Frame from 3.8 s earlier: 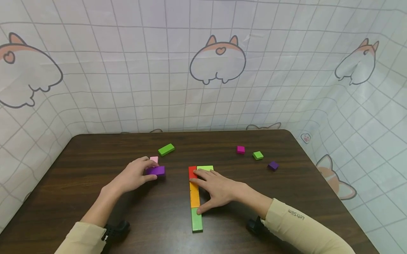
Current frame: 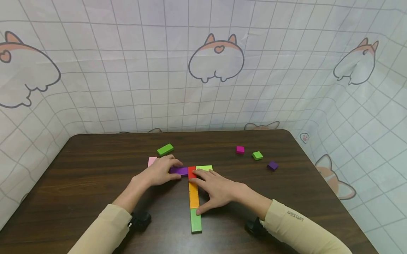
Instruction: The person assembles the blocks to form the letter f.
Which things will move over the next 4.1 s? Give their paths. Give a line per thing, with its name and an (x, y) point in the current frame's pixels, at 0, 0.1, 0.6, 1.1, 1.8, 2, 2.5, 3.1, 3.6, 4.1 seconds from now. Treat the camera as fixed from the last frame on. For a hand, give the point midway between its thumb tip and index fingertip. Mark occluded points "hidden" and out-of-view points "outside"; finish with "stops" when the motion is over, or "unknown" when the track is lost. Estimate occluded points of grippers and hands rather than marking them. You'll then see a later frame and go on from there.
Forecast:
light pink block: (151, 162) (151, 162) (151, 162) (151, 162) (152, 164) (152, 164) (152, 163) (155, 159) (163, 154) (172, 153)
left hand: (182, 170) (180, 168) (166, 160) (156, 158) (155, 162) (155, 163) (154, 163) (158, 158) (164, 154) (172, 153)

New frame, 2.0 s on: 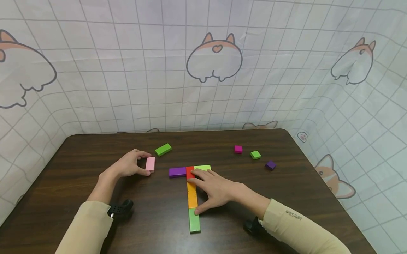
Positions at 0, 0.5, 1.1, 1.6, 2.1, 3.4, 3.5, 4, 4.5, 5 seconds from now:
light pink block: (150, 164) (150, 163) (153, 159) (161, 154) (170, 153) (188, 156) (188, 156) (190, 157) stops
left hand: (153, 163) (152, 163) (156, 158) (162, 154) (170, 153) (188, 155) (189, 156) (191, 157) stops

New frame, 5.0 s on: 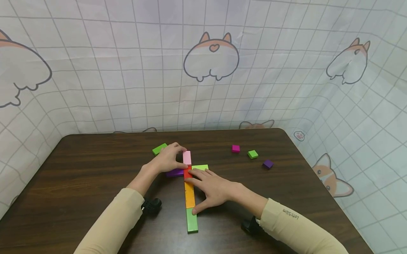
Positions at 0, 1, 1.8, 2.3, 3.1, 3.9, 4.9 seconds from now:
left hand: (188, 157) (188, 158) (186, 156) (181, 152) (166, 144) (162, 144) (162, 146)

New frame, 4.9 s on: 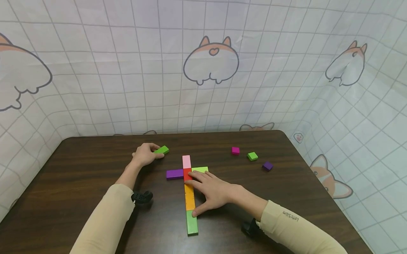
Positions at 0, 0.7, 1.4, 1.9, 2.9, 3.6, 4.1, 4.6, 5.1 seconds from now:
long bright green block: (162, 151) (162, 150) (167, 145) (173, 144) (185, 145) (189, 145) (191, 142) (191, 144) (192, 147)
left hand: (162, 149) (163, 148) (168, 145) (174, 144) (185, 145) (189, 145) (192, 143) (191, 145) (192, 147)

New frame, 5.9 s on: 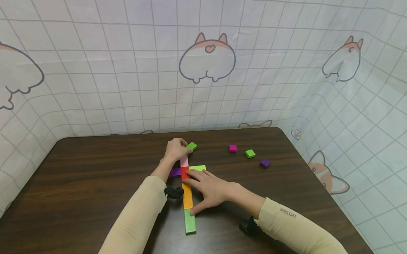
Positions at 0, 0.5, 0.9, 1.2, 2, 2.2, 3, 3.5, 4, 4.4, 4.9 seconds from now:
left hand: (190, 146) (185, 145) (178, 148) (176, 152) (175, 162) (179, 167) (185, 182) (186, 189) unknown

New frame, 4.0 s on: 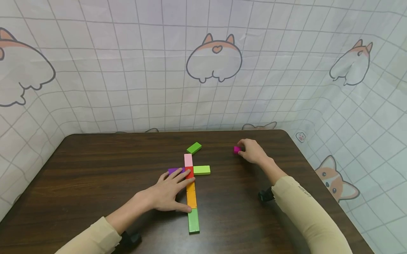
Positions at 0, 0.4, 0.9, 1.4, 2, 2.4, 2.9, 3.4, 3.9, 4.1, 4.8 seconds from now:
small magenta block: (237, 150) (238, 149) (233, 147) (227, 144) (218, 143) (212, 142) (208, 142) (205, 142) stops
right hand: (236, 148) (236, 148) (231, 147) (226, 145) (217, 143) (211, 142) (208, 142) (205, 141) stops

